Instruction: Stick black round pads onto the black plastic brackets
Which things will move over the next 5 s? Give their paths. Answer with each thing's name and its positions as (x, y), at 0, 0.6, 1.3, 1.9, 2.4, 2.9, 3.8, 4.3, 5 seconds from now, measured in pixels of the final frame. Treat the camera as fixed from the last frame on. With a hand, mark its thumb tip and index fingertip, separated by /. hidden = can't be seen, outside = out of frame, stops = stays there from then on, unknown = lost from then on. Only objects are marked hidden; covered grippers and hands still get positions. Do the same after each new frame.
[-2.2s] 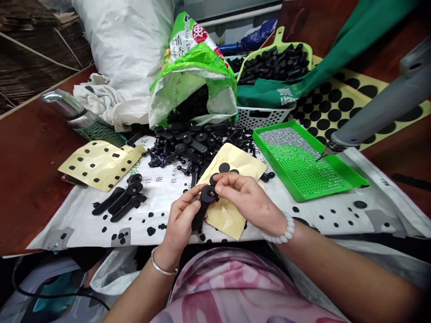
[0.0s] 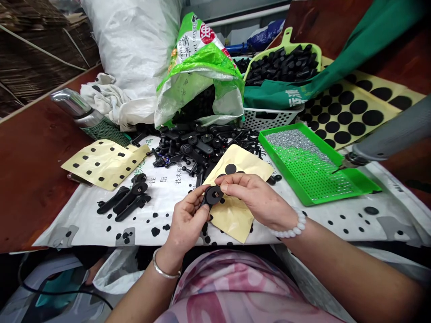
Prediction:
black plastic bracket: (209, 200) (209, 201) (209, 200) (210, 198) (209, 200) (206, 207) (205, 211) (156, 200) (145, 195)
black round pad: (214, 195) (214, 195) (213, 195) (214, 194) (212, 196) (210, 199) (210, 202) (160, 195) hidden
left hand: (212, 206)/(210, 187) (213, 208)/(211, 186) (209, 199)/(209, 188) (212, 201)/(210, 188) (211, 201)/(209, 189) (206, 197)/(211, 189) (206, 196)/(212, 194) (169, 195)/(164, 185) (216, 182)/(211, 173)
right hand: (221, 188)/(218, 189) (221, 188)/(219, 191) (220, 188)/(224, 197) (225, 189)/(223, 194) (223, 190)/(225, 190) (213, 192)/(215, 198) (215, 200)/(212, 199) (223, 193)/(225, 202) (236, 183)/(232, 181)

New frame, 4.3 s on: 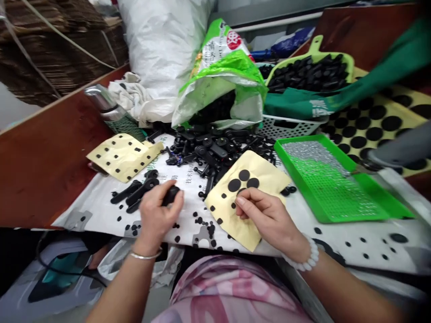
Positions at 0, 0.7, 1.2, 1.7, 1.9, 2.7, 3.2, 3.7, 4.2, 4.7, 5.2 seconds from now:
black plastic bracket: (169, 196) (158, 191) stops
black plastic bracket: hidden hidden hidden hidden hidden (190, 151) (229, 187) (219, 189) (229, 200) stops
black round pad: (234, 185) (234, 185) (234, 185) (231, 191) (232, 198) (266, 191) (240, 162) (249, 170) (236, 191) (235, 192) (237, 194)
left hand: (181, 194)/(178, 183) (229, 186)/(224, 176) (233, 183)/(232, 183) (228, 180)/(226, 189) (227, 179)/(226, 189) (202, 152)/(194, 140) (224, 192)/(223, 165) (223, 186)/(219, 173) (233, 200)/(229, 180) (232, 204)/(231, 182) (235, 205)/(232, 184)
right hand: (238, 198)/(239, 208) (251, 190)/(246, 187) (242, 183)/(240, 184) (236, 200)/(233, 204) (245, 209)/(239, 209) (276, 202)/(277, 204) (237, 202)/(245, 171) (250, 195)/(255, 178) (248, 187)/(251, 193) (246, 187)/(249, 195) (246, 189)/(251, 198)

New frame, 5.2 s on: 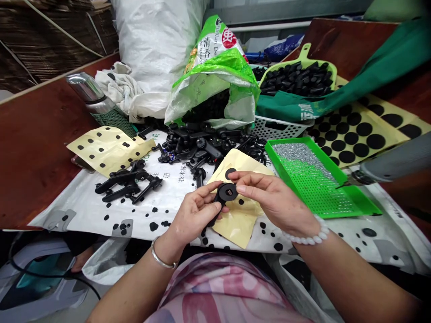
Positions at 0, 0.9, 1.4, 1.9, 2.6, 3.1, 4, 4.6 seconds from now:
black plastic bracket: (222, 200) (222, 198) (222, 200) (224, 200) (227, 200) (228, 202) (154, 187) (142, 177)
black round pad: (228, 192) (228, 193) (228, 194) (229, 193) (231, 192) (231, 197) (156, 184) hidden
left hand: (226, 202)/(224, 182) (232, 201)/(225, 186) (227, 203)/(224, 187) (228, 192)/(224, 186) (230, 193)/(227, 186) (230, 196)/(228, 189) (169, 179)/(163, 180) (156, 171)/(150, 163)
right hand: (237, 187)/(241, 196) (236, 190)/(237, 195) (236, 190)/(236, 195) (238, 190)/(237, 195) (240, 191)/(240, 191) (233, 190)/(235, 190) (228, 205)/(225, 201) (249, 196)/(245, 193)

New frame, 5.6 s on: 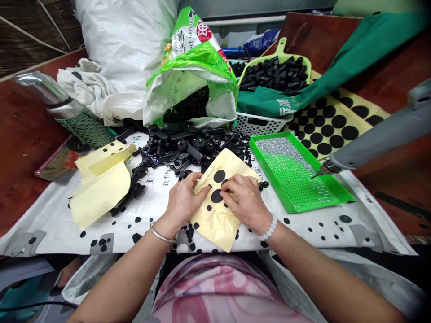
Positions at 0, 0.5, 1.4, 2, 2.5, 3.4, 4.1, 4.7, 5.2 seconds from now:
black plastic bracket: hidden hidden (187, 176) (195, 185) (206, 200) (208, 203) stops
black round pad: (217, 196) (214, 205) (233, 201) (223, 191) (215, 199) (217, 202) stops
left hand: (207, 187)/(203, 179) (204, 186)/(201, 177) (192, 181)/(186, 166) (200, 192)/(195, 176) (211, 208)/(212, 185) (213, 214)/(216, 188) stops
right hand: (222, 191)/(222, 192) (227, 211)/(222, 214) (247, 211)/(248, 212) (233, 190)/(234, 196) (226, 195)/(229, 202) stops

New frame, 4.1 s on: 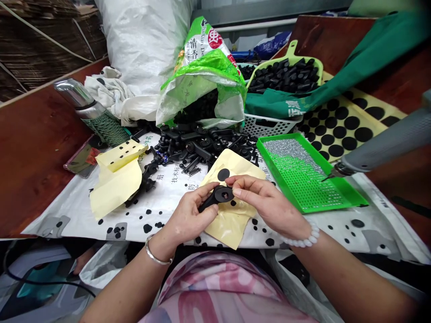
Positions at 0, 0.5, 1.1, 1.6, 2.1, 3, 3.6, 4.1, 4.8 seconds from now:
black plastic bracket: (216, 197) (216, 199) (216, 199) (215, 197) (215, 196) (214, 188) (215, 199) stops
black round pad: (224, 194) (224, 196) (223, 196) (222, 193) (222, 193) (218, 208) (223, 196) stops
left hand: (219, 207)/(222, 184) (221, 208)/(224, 186) (221, 207)/(223, 186) (221, 199)/(221, 186) (219, 203)/(220, 185) (219, 196)/(216, 179) (215, 208)/(220, 187) (216, 208)/(221, 187) (220, 205)/(221, 189)
right hand: (233, 189)/(237, 196) (232, 191)/(237, 198) (232, 192)/(236, 198) (231, 192)/(233, 197) (231, 189)/(231, 193) (238, 205)/(233, 210) (231, 192)/(234, 197) stops

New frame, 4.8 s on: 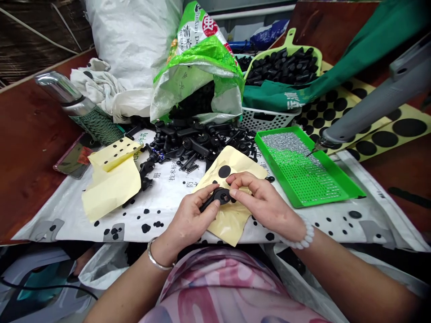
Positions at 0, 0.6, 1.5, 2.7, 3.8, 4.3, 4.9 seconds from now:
black plastic bracket: (215, 198) (215, 196) (213, 195) (160, 183) (155, 184) stops
black round pad: (222, 196) (221, 195) (218, 192) (161, 182) hidden hidden hidden
left hand: (220, 203)/(220, 186) (219, 200)/(219, 186) (218, 199)/(218, 185) (171, 180)/(159, 175) (231, 195)/(231, 172) (231, 194)/(230, 172) (230, 194)/(234, 177)
right hand: (233, 190)/(234, 196) (233, 189)/(231, 195) (224, 189)/(226, 186) (247, 192)/(242, 188) (237, 179)/(236, 179) (237, 181)/(236, 188) (239, 175)/(238, 179)

